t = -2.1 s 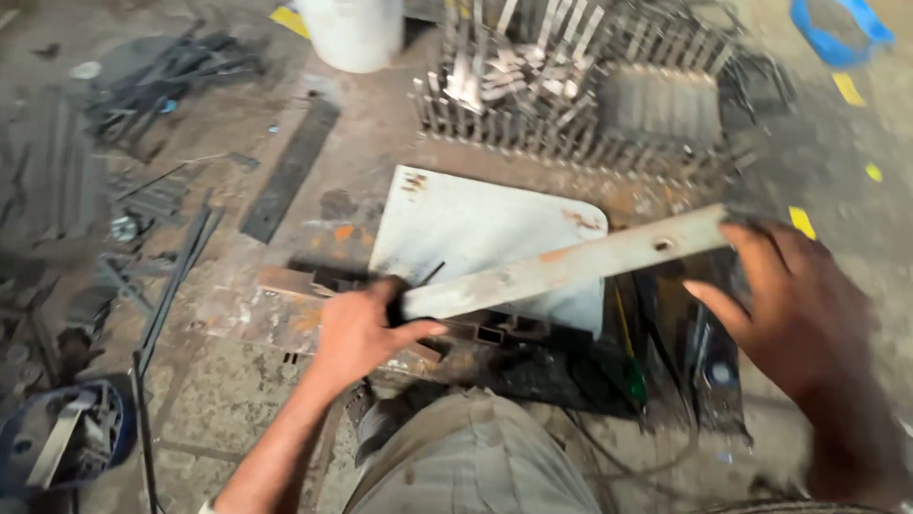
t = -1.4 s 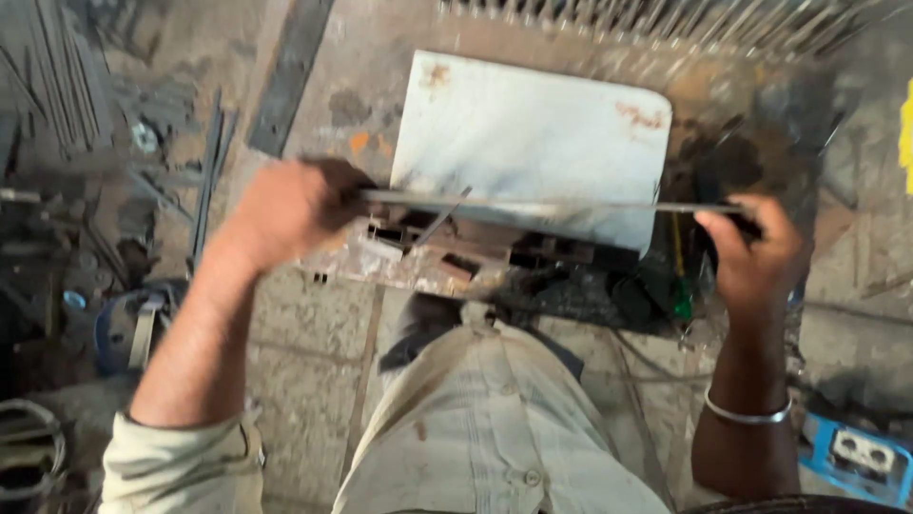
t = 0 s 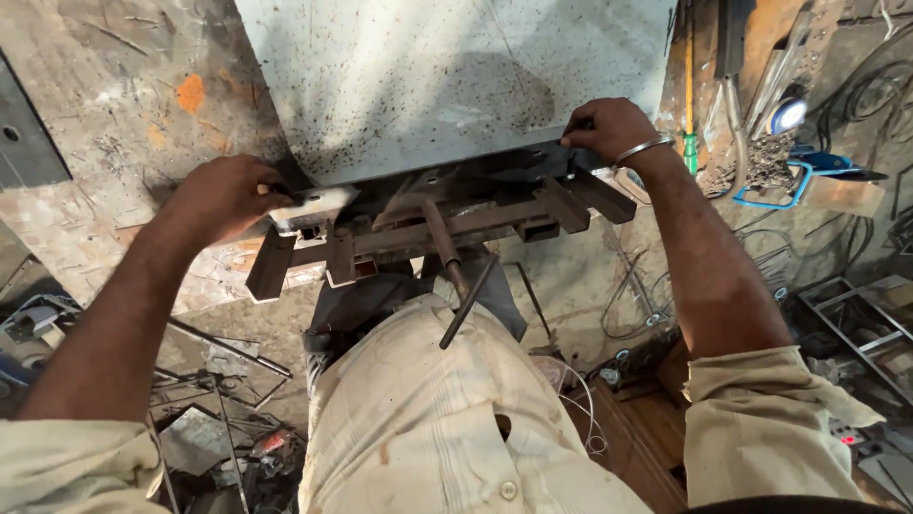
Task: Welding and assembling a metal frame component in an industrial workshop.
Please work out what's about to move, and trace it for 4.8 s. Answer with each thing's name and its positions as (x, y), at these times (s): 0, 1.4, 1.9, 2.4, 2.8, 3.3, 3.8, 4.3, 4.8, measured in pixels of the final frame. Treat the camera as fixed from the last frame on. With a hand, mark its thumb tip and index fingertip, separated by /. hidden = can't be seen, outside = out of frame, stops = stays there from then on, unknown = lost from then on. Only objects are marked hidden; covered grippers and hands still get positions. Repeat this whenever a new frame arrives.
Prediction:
flat steel bar with holes: (435, 174) (431, 190) (442, 197) (457, 205) (450, 221) (455, 206) (479, 201) (466, 207) (472, 192)
left hand: (288, 207)/(287, 196) (298, 199)/(300, 186) (328, 199)/(333, 195) (311, 188)/(344, 176) (318, 190)/(341, 165) (349, 171)/(339, 154) (390, 161)/(419, 147) (401, 172)/(421, 166) (408, 165)/(423, 161)
right hand: (563, 142)/(569, 134) (587, 172)/(581, 157) (614, 191)/(614, 178) (419, 259)/(421, 250) (414, 263)/(419, 250) (413, 270)/(416, 257) (382, 222)/(436, 218) (401, 211)/(453, 208) (396, 195)/(441, 181)

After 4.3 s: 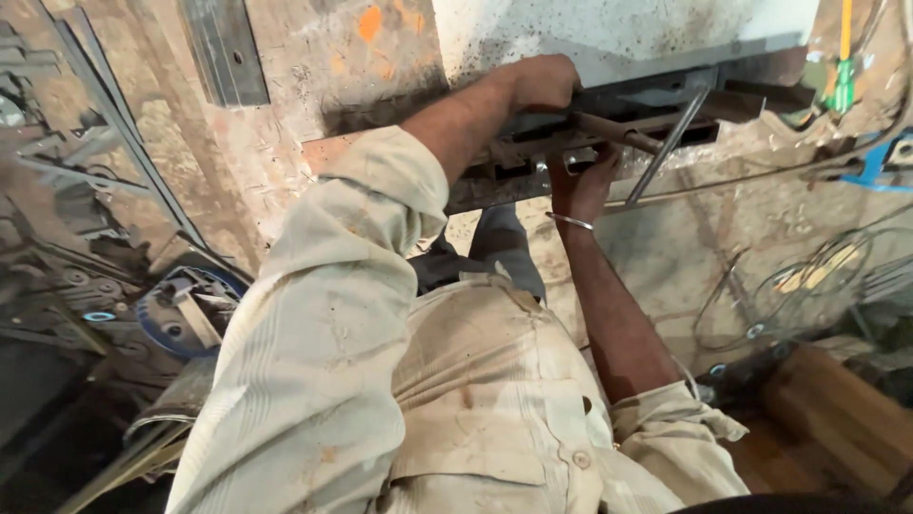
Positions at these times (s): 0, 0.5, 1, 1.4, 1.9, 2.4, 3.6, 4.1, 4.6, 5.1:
flat steel bar with holes: (671, 83) (668, 75) (680, 68) (681, 66) (675, 61) (675, 59) (651, 72) (716, 98) stops
T-handle clamp screw: (668, 143) (668, 143) (672, 128) (673, 130) (663, 130) (625, 130) (696, 77) (696, 178) hidden hidden
left hand: (561, 105)/(575, 100) (561, 103)/(571, 100) (568, 98)/(577, 93) (568, 106)/(576, 99) (565, 101)/(570, 88) (571, 98)/(569, 85) (579, 85)/(579, 75) (607, 65)/(613, 54) (601, 101)/(565, 98) (644, 127)/(624, 101)
right hand: (551, 155)/(603, 142) (550, 136)/(595, 111) (547, 129)/(596, 105) (545, 124)/(596, 91) (634, 155)/(685, 136) (629, 234)/(670, 143) (650, 73)/(662, 45) (675, 120)/(697, 97) (731, 178)/(733, 168) (747, 160)/(742, 148)

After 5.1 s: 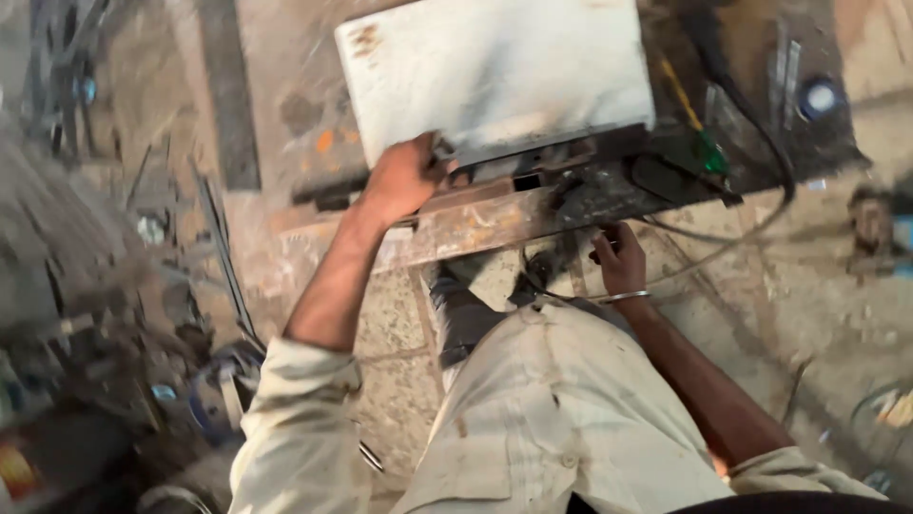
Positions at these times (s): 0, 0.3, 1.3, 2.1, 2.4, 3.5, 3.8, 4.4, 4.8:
short shiny steel tube: hidden hidden hidden hidden hidden hidden hidden (787, 166) (694, 166)
left hand: (452, 169)/(442, 150) (468, 154)/(457, 133) (267, 190)/(267, 184) (402, 85)/(417, 91) (521, 108)/(518, 72) (587, 120)/(546, 88) (619, 124)/(586, 87) (699, 207)/(676, 183) (640, 205)/(619, 177)
right hand: (598, 235)/(601, 228) (568, 244)/(575, 231) (546, 248)/(549, 239) (576, 282)/(588, 275) (705, 193)/(717, 185) (717, 37)/(712, 46) (780, 64)/(784, 68) (822, 176)/(829, 162) (637, 186)/(644, 179)

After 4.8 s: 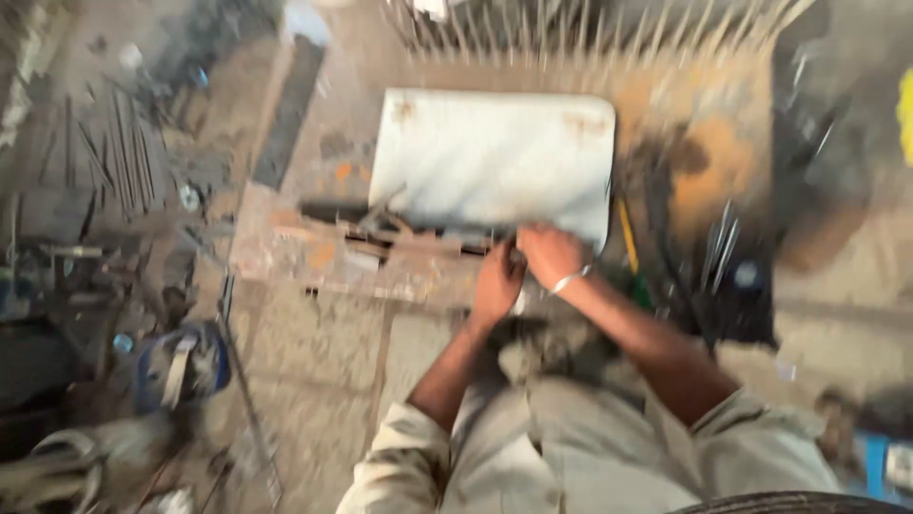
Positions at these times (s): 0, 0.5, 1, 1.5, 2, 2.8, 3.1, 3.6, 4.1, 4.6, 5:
short shiny steel tube: (555, 233) (504, 223) (497, 228) (508, 241) (517, 239) (537, 230) (524, 231) (524, 224) (504, 215) (503, 189) (500, 199)
MIG welding torch with hose: (659, 211) (659, 211) (659, 211) (659, 211) (659, 211) (659, 211) (659, 211) (659, 211) (659, 211) (678, 133) (763, 181)
left hand: (522, 260)/(512, 234) (514, 228)/(501, 214) (514, 232)/(497, 225) (518, 239)/(504, 235) (524, 249)/(514, 235) (520, 247)/(517, 234) (520, 248)/(518, 236) (531, 240)/(512, 211) (523, 221)/(504, 208) (516, 199)/(504, 191) (510, 207)/(495, 194)
right hand: (521, 244)/(528, 240) (519, 237)/(516, 212) (511, 291)/(506, 267) (518, 284)/(516, 274) (562, 297)/(562, 292) (554, 233)/(550, 219) (542, 233)/(524, 231) (544, 245)/(532, 217) (644, 252)/(665, 231) (630, 176)/(652, 163) (677, 208)/(678, 209)

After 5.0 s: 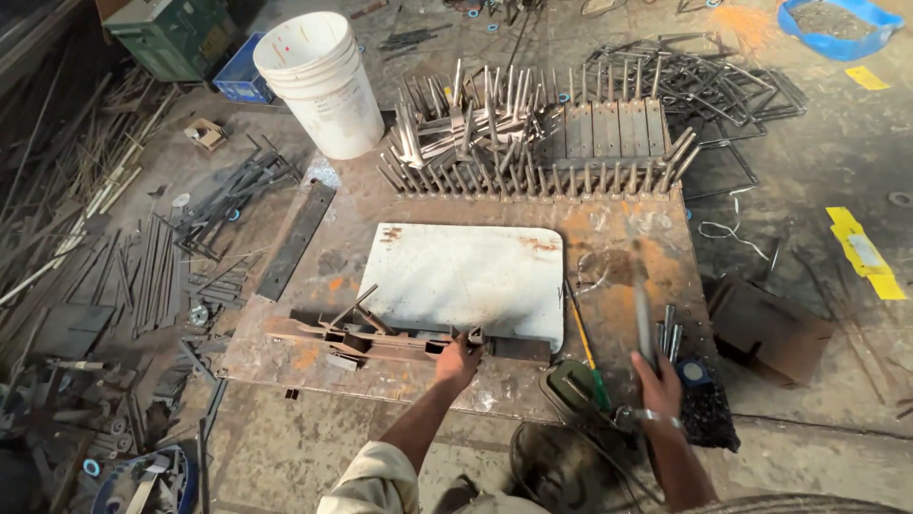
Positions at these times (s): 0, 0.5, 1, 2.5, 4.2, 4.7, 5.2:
short shiny steel tube: (475, 338) (498, 338) (501, 324) (509, 340) (534, 354) stops
MIG welding torch with hose: (645, 331) (613, 465) (558, 433) (540, 417) hidden hidden hidden
left hand: (484, 347)/(471, 333) (494, 351)/(492, 333) (499, 339)/(499, 328) (505, 351)/(506, 341) outside/(601, 485) (487, 456)/(485, 445) (511, 451)/(498, 450)
right hand: (635, 354)/(639, 355) (594, 475)/(619, 472) (542, 437)/(540, 449) (524, 422)/(525, 445) unknown

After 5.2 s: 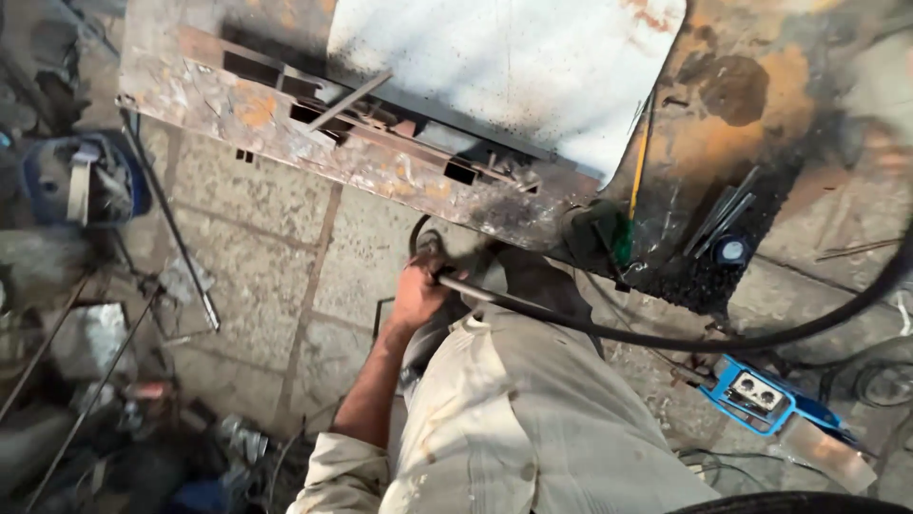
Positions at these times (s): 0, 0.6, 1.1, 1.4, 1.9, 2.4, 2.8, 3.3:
MIG welding torch with hose: hidden (618, 137) (604, 135) (599, 133) (590, 130) (590, 122) stops
left hand: (460, 272)/(445, 266) (506, 270)/(465, 208) (519, 262)/(491, 204) (518, 260)/(492, 204) (516, 260)/(485, 202) (509, 252)/(477, 194) stops

